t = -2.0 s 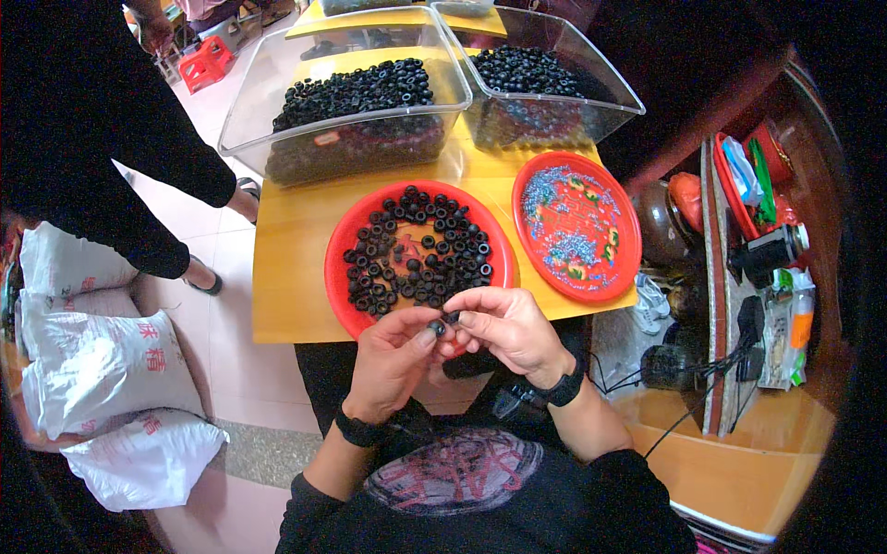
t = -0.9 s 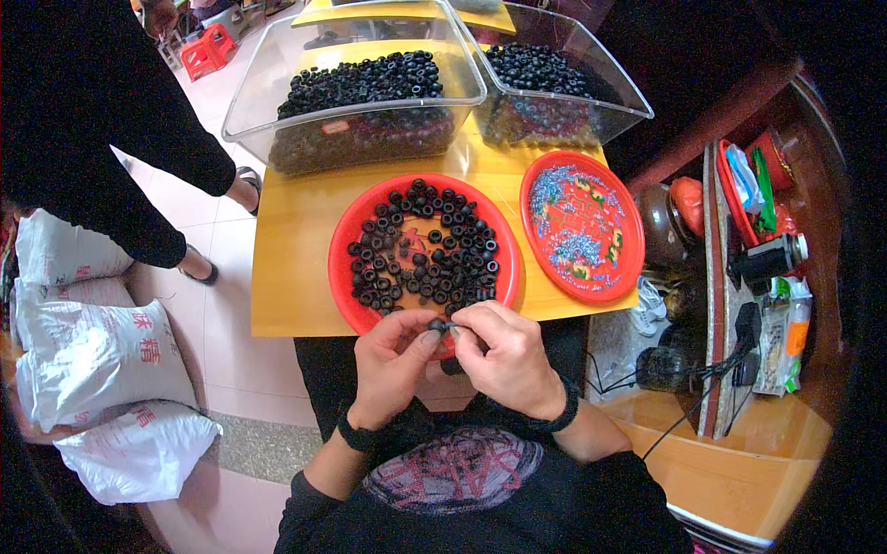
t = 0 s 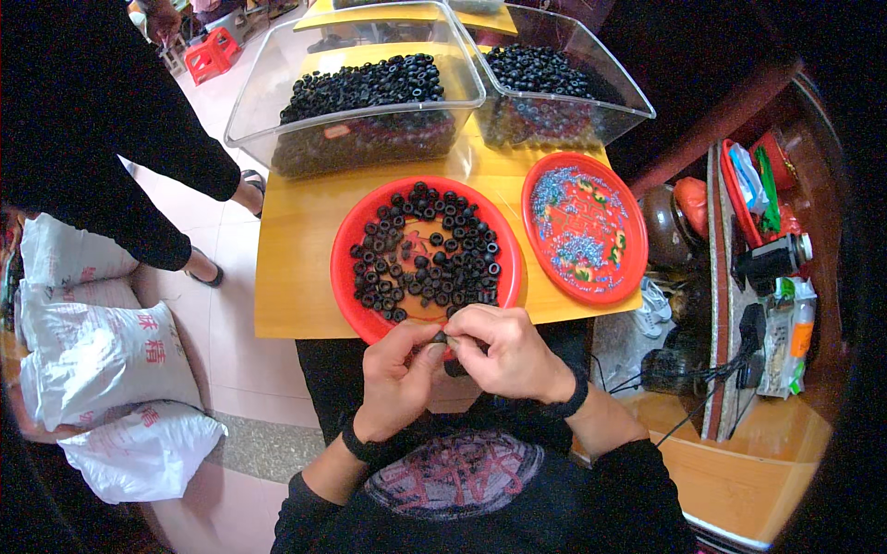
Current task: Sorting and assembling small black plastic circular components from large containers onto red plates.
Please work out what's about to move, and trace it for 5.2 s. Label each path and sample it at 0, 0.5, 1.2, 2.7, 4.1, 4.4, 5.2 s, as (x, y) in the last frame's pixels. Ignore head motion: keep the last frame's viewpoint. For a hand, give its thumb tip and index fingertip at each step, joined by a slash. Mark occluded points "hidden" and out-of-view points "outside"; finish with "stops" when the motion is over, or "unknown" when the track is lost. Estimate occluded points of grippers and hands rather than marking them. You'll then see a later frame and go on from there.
small black plastic round cap: hidden hidden hidden hidden (410, 317) (407, 321) (385, 321)
left hand: (439, 349)/(440, 333) (443, 353)/(446, 337) (460, 351)/(472, 322) (417, 310)/(422, 298) (403, 323)/(409, 306) (393, 320)/(408, 303) (426, 341)/(436, 328)
right hand: (458, 335)/(455, 327) (458, 355)/(426, 338) (452, 361)/(435, 360) (613, 268)/(612, 262) (605, 271)/(605, 262) (607, 269)/(603, 264) (453, 355)/(445, 338)

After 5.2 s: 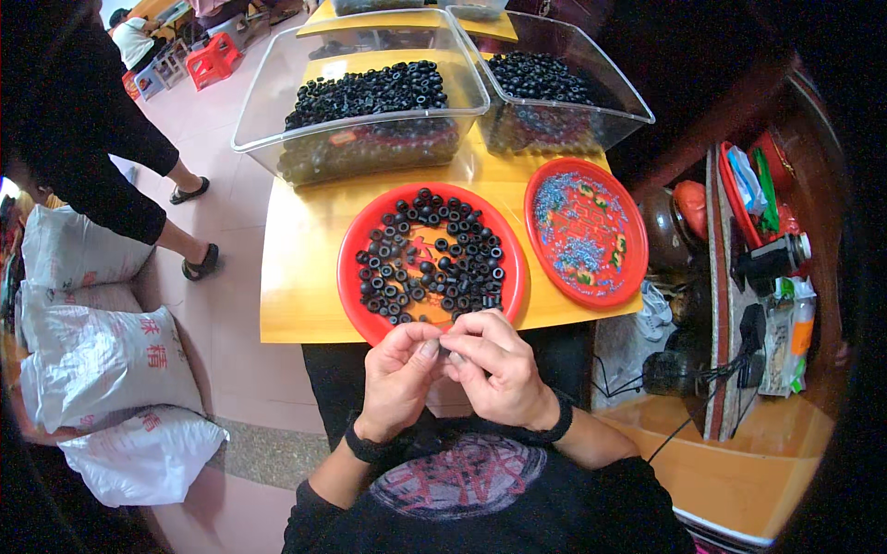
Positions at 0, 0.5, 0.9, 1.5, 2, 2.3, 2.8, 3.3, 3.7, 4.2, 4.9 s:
small black plastic round cap: (390, 325) (377, 325) (384, 324) (410, 327) (438, 331) (440, 334) (440, 337) (441, 341) (441, 346) stops
small black plastic insert: hidden (424, 319) (432, 317) (442, 315) (453, 331) (457, 331) (453, 337) hidden hidden hidden hidden
left hand: (432, 344)/(441, 332) (364, 327)/(372, 314) (370, 324)/(378, 312) (397, 330)/(405, 309) (431, 338)/(436, 318) (430, 340)/(436, 320) (437, 344)/(439, 326) (438, 352)/(438, 334) (439, 355)/(437, 341) (436, 356)/(435, 341) (432, 352)/(430, 341)
right hand: (458, 359)/(451, 341) (451, 305)/(443, 292) (425, 301)/(422, 298) (443, 318)/(435, 312) (461, 335)/(452, 328) (467, 335)/(458, 328) (462, 341)/(458, 336) (457, 340)/(455, 334) (460, 343)/(455, 336) (454, 351)/(454, 348) (447, 342)/(438, 341)

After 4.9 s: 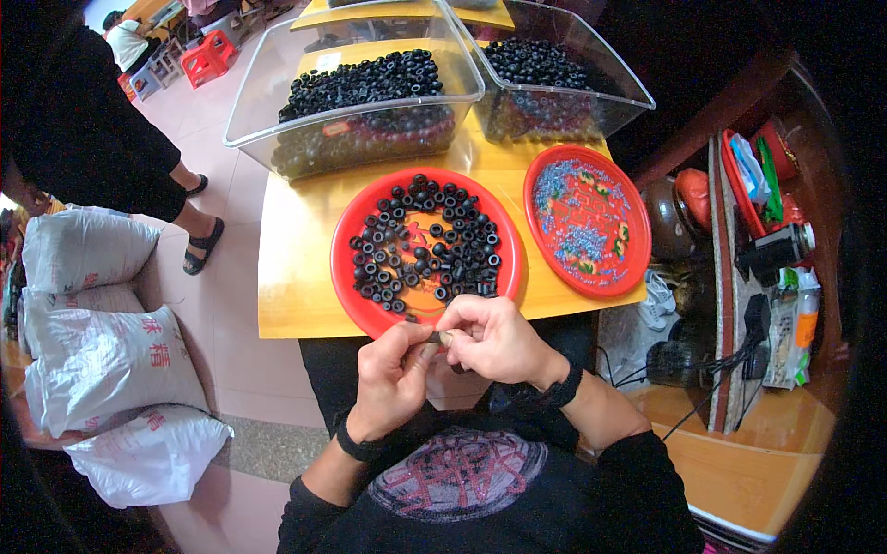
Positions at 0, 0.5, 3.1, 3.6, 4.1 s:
left hand: (432, 344)/(429, 333) (437, 346)/(442, 330) outside (337, 514)/(277, 483) (339, 409)/(315, 386)
right hand: (446, 334)/(438, 333) (453, 337)/(437, 329) (570, 269)/(564, 264) (572, 268)/(568, 264) (579, 269)/(573, 265)

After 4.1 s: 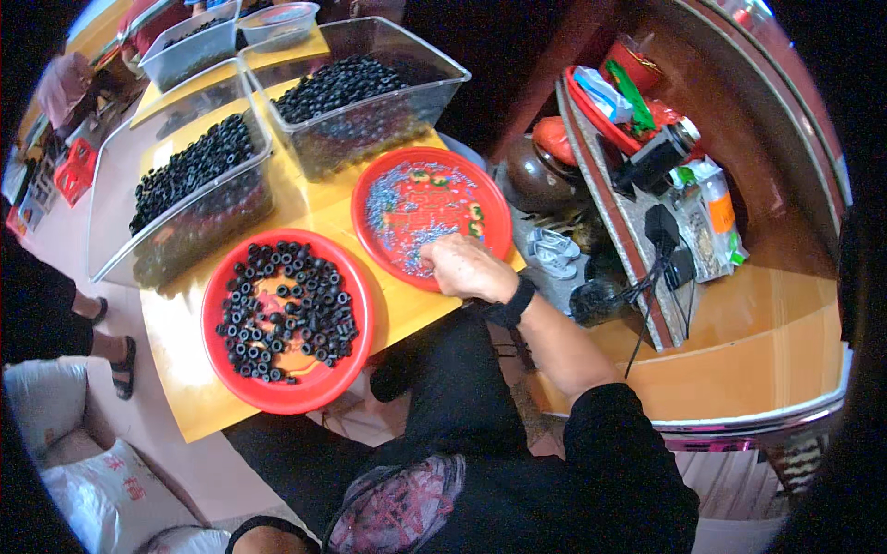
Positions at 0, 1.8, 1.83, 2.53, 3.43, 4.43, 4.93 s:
small black plastic round cap: hidden (286, 353) (285, 355) (289, 386) (308, 394) (279, 396) (279, 393)
left hand: (189, 496)/(166, 483) (291, 360)/(283, 346) (293, 362)/(284, 348) (283, 393)/(277, 372) (306, 406)/(301, 384) (272, 404)/(273, 387) (273, 402)/(274, 384)
right hand: (441, 267)/(435, 265) (448, 258)/(442, 254) (445, 261)/(440, 255) (450, 253)/(444, 250) (330, 393)/(325, 388) (282, 344)/(277, 340) (278, 342)/(276, 336)

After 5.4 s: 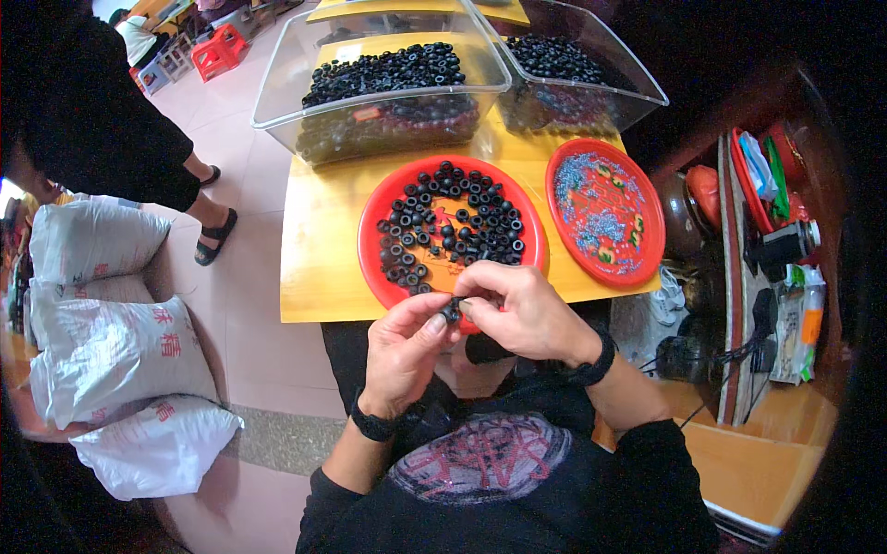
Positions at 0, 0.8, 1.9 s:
small black plastic round cap: (449, 313) (466, 314) (469, 320)
small black plastic insert: (457, 302) (482, 311) (481, 318)
left hand: (437, 321)/(444, 294) (461, 323)/(464, 305) (465, 330)/(467, 308)
right hand: (475, 302)/(467, 296) (492, 316)/(489, 308) (494, 322)/(493, 320)

